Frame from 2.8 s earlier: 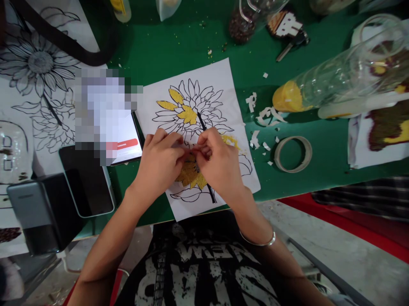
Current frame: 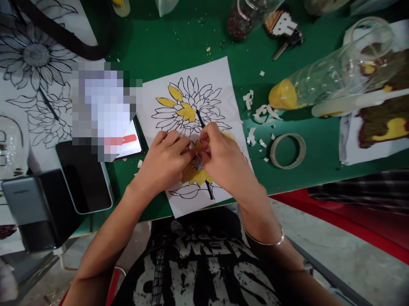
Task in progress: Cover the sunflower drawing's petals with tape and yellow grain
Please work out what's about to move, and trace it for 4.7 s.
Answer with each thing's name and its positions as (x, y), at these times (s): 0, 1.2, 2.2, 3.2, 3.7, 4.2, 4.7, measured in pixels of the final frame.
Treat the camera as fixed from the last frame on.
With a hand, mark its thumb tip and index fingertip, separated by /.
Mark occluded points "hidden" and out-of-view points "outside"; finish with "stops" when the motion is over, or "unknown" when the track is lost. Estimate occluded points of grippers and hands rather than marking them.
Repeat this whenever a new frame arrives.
left hand: (184, 154)/(192, 154) (193, 149)/(190, 152) (193, 152)/(195, 151) (192, 156)/(195, 156) (194, 156)/(196, 156) stops
right hand: (209, 155)/(200, 143) (213, 157)/(214, 153) (207, 150)/(203, 162) stops

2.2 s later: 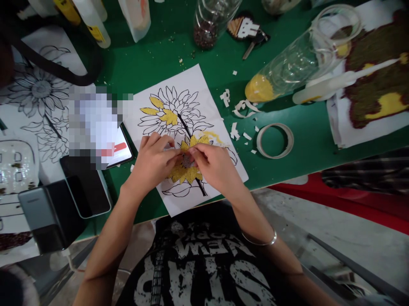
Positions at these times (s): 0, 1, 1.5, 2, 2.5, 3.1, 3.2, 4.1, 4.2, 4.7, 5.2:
right hand: (190, 150)/(189, 161) (192, 157)/(188, 161) (192, 157)/(188, 161) (191, 158)/(187, 162) (193, 158)/(188, 162) (193, 157)/(189, 161) (192, 158)/(189, 161) (191, 160)/(187, 161) (190, 160)/(187, 161) (191, 160)/(186, 163) (195, 160)/(188, 161)

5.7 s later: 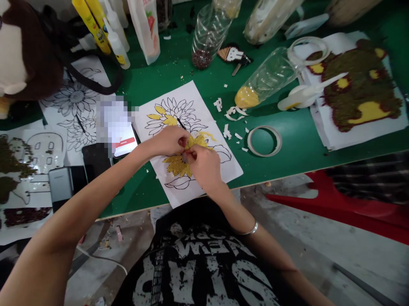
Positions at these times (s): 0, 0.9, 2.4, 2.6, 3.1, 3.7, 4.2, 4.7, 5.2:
right hand: (190, 153)/(186, 155) (188, 156)/(183, 160) (189, 152)/(186, 155) (191, 154)/(187, 157) (188, 152)/(185, 156) (186, 153)/(182, 151) (184, 152)/(184, 155) (189, 151)/(188, 154) (220, 148)/(217, 149)

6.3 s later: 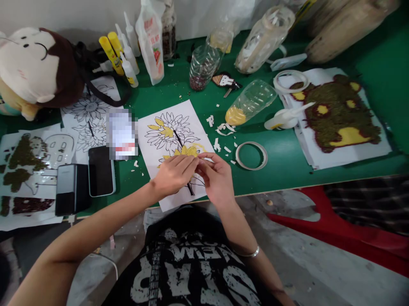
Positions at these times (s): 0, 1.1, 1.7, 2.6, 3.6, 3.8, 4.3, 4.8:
small white tape scrap: (198, 157) (206, 157) (204, 148) (147, 100) (148, 99) (149, 97) stops
left hand: (193, 166)/(199, 163) (154, 106)/(162, 96) (198, 150)/(205, 151) (145, 103)/(150, 101) (143, 110)/(151, 100) (145, 108)/(152, 98) (147, 101)/(152, 96) (147, 102)/(153, 96)
right hand: (198, 160)/(200, 158) (210, 155)/(219, 148) (200, 151)/(208, 144) (195, 157)/(194, 156) (175, 147)/(170, 153) stops

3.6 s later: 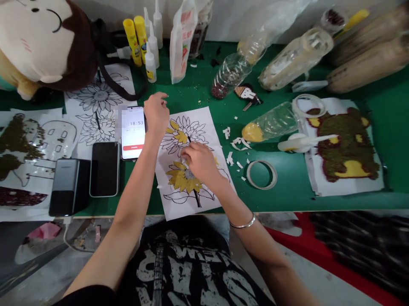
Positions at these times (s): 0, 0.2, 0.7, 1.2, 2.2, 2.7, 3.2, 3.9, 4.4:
left hand: (158, 108)/(169, 99) (162, 105)/(171, 97) (165, 99)/(172, 94) (165, 100)/(173, 95) (166, 103)/(174, 98) stops

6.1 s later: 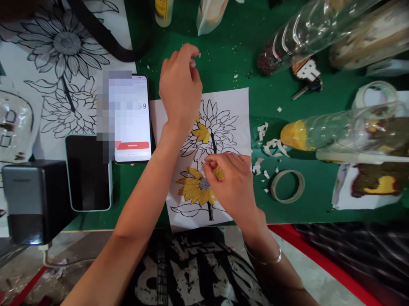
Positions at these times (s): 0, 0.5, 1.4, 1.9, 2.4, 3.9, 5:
white tape backing strip: (201, 164) (199, 163) (213, 181) (233, 190) (268, 157) (264, 159) (264, 159)
right hand: (208, 164)/(203, 166) (213, 162)/(200, 165) (226, 185)/(224, 190) (246, 188)/(243, 193) (282, 161)/(276, 156) (208, 165)/(204, 160) (204, 156)/(202, 162)

